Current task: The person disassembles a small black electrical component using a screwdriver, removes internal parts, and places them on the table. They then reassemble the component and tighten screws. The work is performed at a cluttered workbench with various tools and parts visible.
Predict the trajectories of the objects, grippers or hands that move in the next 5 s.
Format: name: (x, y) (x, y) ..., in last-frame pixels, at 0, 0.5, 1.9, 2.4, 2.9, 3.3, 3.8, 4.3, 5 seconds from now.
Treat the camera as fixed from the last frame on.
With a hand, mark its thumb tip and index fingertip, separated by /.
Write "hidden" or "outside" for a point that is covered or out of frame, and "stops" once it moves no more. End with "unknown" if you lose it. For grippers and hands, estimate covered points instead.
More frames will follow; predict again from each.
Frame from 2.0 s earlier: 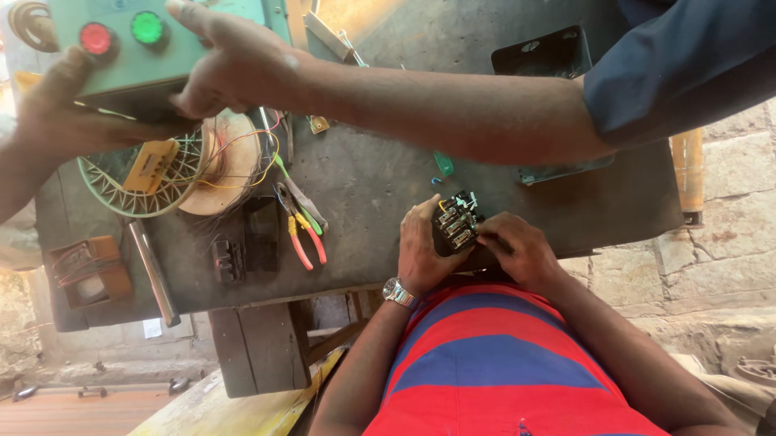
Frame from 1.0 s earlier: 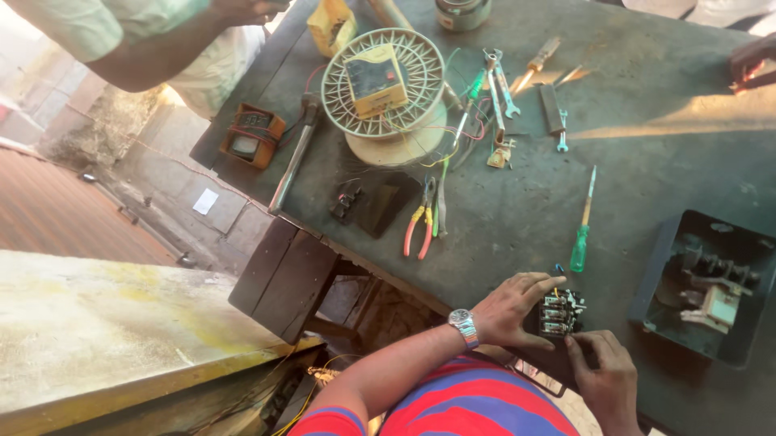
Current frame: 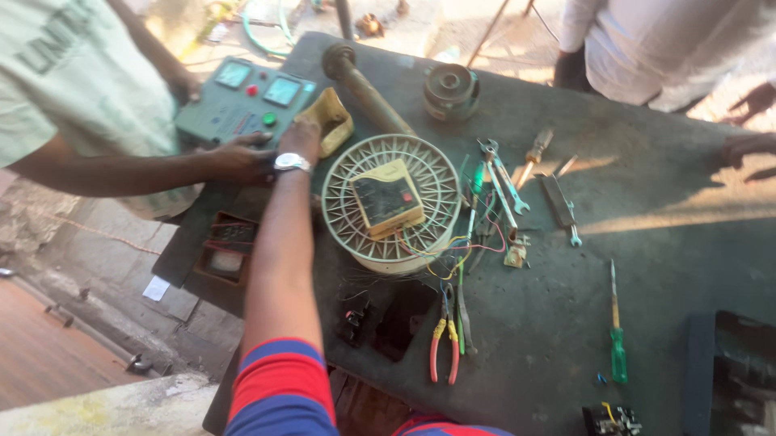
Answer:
yellow plastic container: (329, 121) (447, 97) (475, 136) stops
black relay block with metal terminals: (611, 421) (610, 434) (621, 435) (620, 435) outside (543, 350) (533, 335) stops
black pronged contact carrier: outside outside outside outside outside outside (774, 406) (649, 353) (609, 314)
left hand: (317, 118)/(318, 121) (439, 111)/(442, 110) outside/(621, 412) outside/(610, 394) outside/(583, 405) (540, 372)/(515, 317) (533, 361)/(516, 305) (535, 363)/(507, 306) outside
right hand: (613, 429)/(620, 424) outside outside outside outside outside (754, 402)/outside (631, 369)/(664, 348) (648, 398)/(671, 395)

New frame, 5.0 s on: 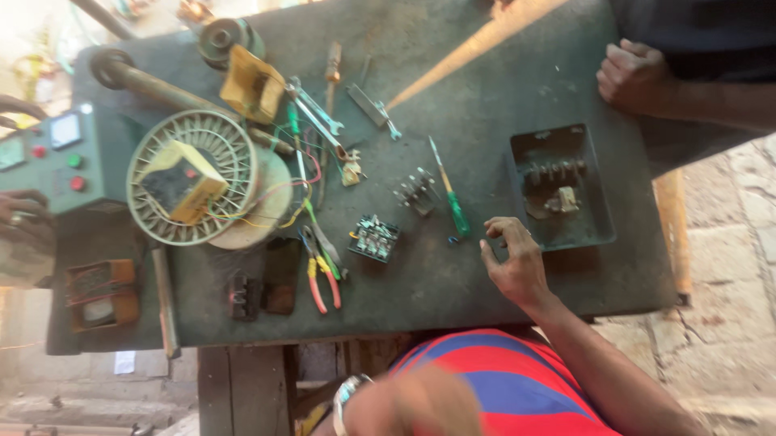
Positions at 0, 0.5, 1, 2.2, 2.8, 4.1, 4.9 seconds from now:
green-handled screwdriver with yellowish shaft: (449, 189) (449, 179) (514, 192) (474, 250) (467, 257) (608, 195) (614, 218)
open black metal enclosure: (561, 188) (561, 188) (561, 188) (561, 188) (561, 188) (557, 184) (551, 283)
left hand: (443, 432)/(439, 395) outside outside (404, 238)/(398, 232) (372, 199)/(368, 191) (495, 285)/(483, 247) (495, 258)/(480, 232)
right hand: (481, 242)/(490, 231) (465, 212)/(472, 195) (548, 218)/(538, 198) (490, 263)/(491, 256) (471, 273)/(480, 262) (587, 211)/(597, 196) (612, 253)/(608, 223)

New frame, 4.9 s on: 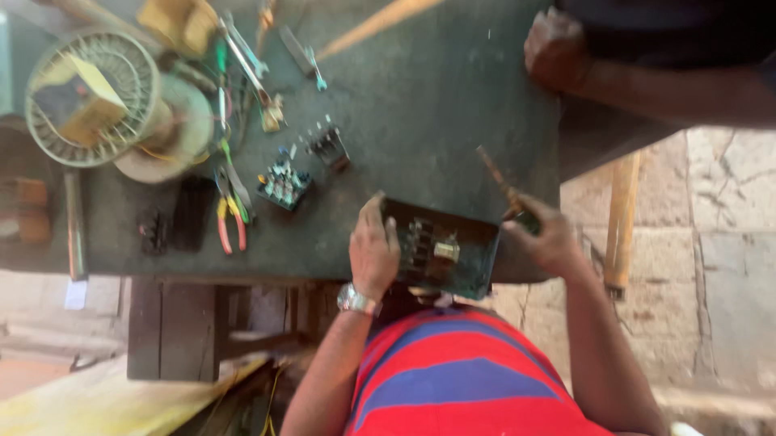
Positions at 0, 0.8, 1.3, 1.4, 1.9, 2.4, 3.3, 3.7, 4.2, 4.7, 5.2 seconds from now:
green-handled screwdriver with yellowish shaft: (510, 194) (539, 295) (493, 208) (492, 205) (500, 210) stops
open black metal enclosure: (438, 249) (438, 236) (441, 231) (439, 230) (437, 232) (434, 232) (438, 231) (431, 227) stops
black rubber grommet: hidden hidden hidden hidden hidden hidden hidden hidden hidden (533, 247) (448, 167)
left hand: (391, 220)/(379, 194) (392, 175)/(395, 161) (482, 271)/(483, 254) (479, 268)/(479, 255) (478, 269)/(472, 264) (472, 274)/(470, 265) (480, 275)/(480, 258) (484, 279)/(481, 250) (479, 271)/(479, 256) (461, 294)/(459, 282) (467, 292)/(460, 281)
right hand: (504, 228)/(507, 198) (549, 321)/(545, 299) (500, 237)/(499, 215) (500, 238)/(500, 215) (511, 252)/(515, 229) (489, 270)/(489, 258) (486, 270)/(489, 258) (485, 267)/(485, 262) (488, 258)/(491, 251) (515, 251)/(516, 238) (449, 168)/(442, 157)

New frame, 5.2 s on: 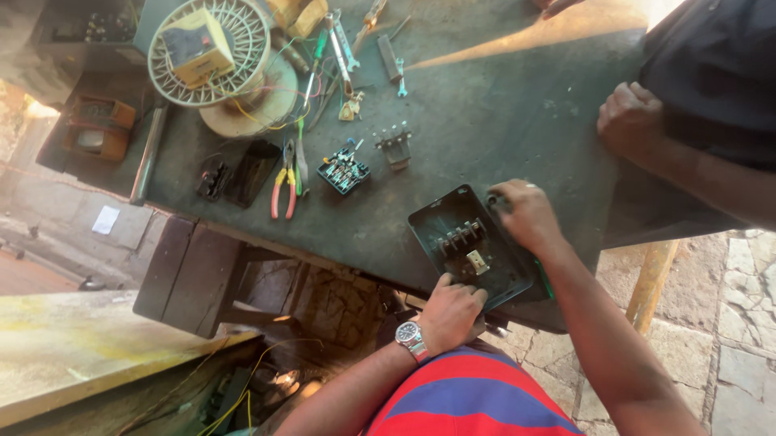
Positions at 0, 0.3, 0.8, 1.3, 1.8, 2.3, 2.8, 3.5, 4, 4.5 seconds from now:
left hand: (478, 322)/(475, 309) (478, 319)/(477, 309) (476, 320)/(473, 313) (482, 315)/(478, 309) (482, 314)/(480, 311) (474, 315)/(480, 306) (486, 313)/(481, 308) (482, 308)/(484, 311) (484, 310)/(485, 307) (494, 305)/(486, 300)
right hand: (496, 201)/(493, 189) (542, 270)/(545, 263) (484, 312)/(487, 305) (485, 309)/(484, 302) (487, 311)/(483, 303) (487, 309)/(483, 303) (490, 303)/(488, 299) (493, 304)/(488, 297) (494, 303)/(491, 297) (520, 240)/(532, 224)

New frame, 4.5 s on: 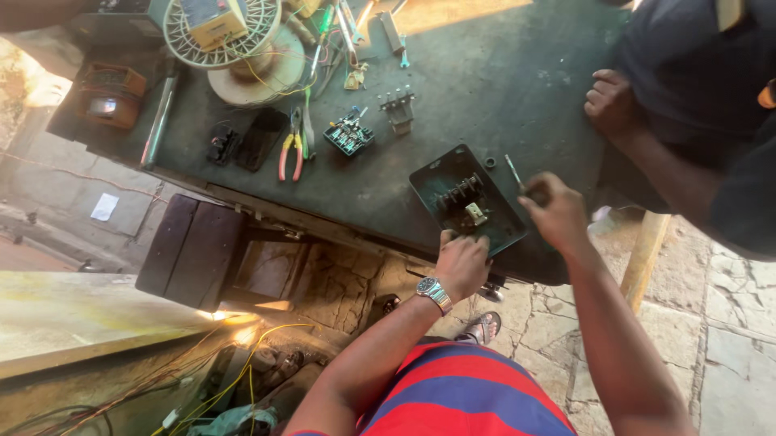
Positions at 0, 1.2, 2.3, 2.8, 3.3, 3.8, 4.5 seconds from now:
green-handled screwdriver with yellowish shaft: (526, 194) (527, 288) (481, 280) (478, 283) (486, 270) (487, 276) (482, 280)
black rubber grommet: (533, 194) (497, 173) stops
left hand: (491, 258)/(484, 255) (489, 252)/(488, 244) (457, 172)/(468, 185) stops
right hand: (516, 191)/(526, 176) (538, 307)/(532, 289) (488, 297)/(488, 280) (493, 295)/(483, 284) (489, 290)/(495, 277) (492, 289)/(501, 286) (501, 284)/(491, 288)

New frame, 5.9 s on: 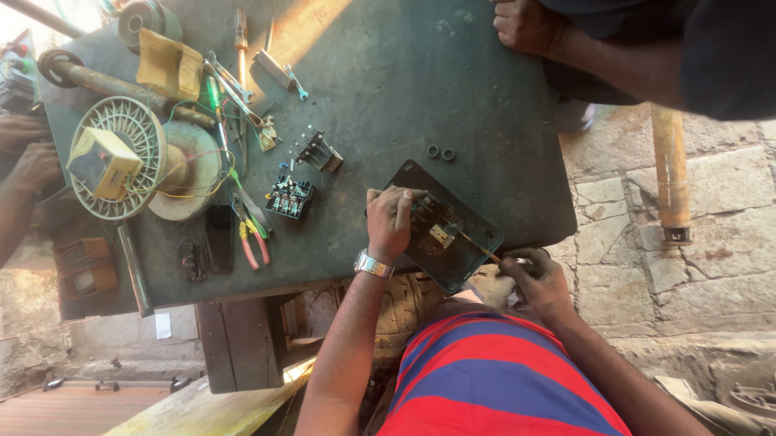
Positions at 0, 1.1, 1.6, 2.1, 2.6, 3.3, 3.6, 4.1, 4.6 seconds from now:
green-handled screwdriver with yellowish shaft: (495, 258) (499, 257) (497, 257) (499, 257) (499, 258) (496, 253) (495, 252) (548, 287) (488, 286)
left hand: (406, 189)/(424, 192) (428, 200)/(423, 182) (425, 195)/(430, 192) (417, 193)/(428, 192) stops
right hand: (506, 263)/(506, 258) (507, 268)/(516, 251) (505, 270)/(513, 257) (508, 263)/(509, 255) (514, 259)/(512, 256) (504, 266)/(513, 255) (508, 255)/(509, 248) (560, 300)/(562, 290) (503, 300)/(500, 288)

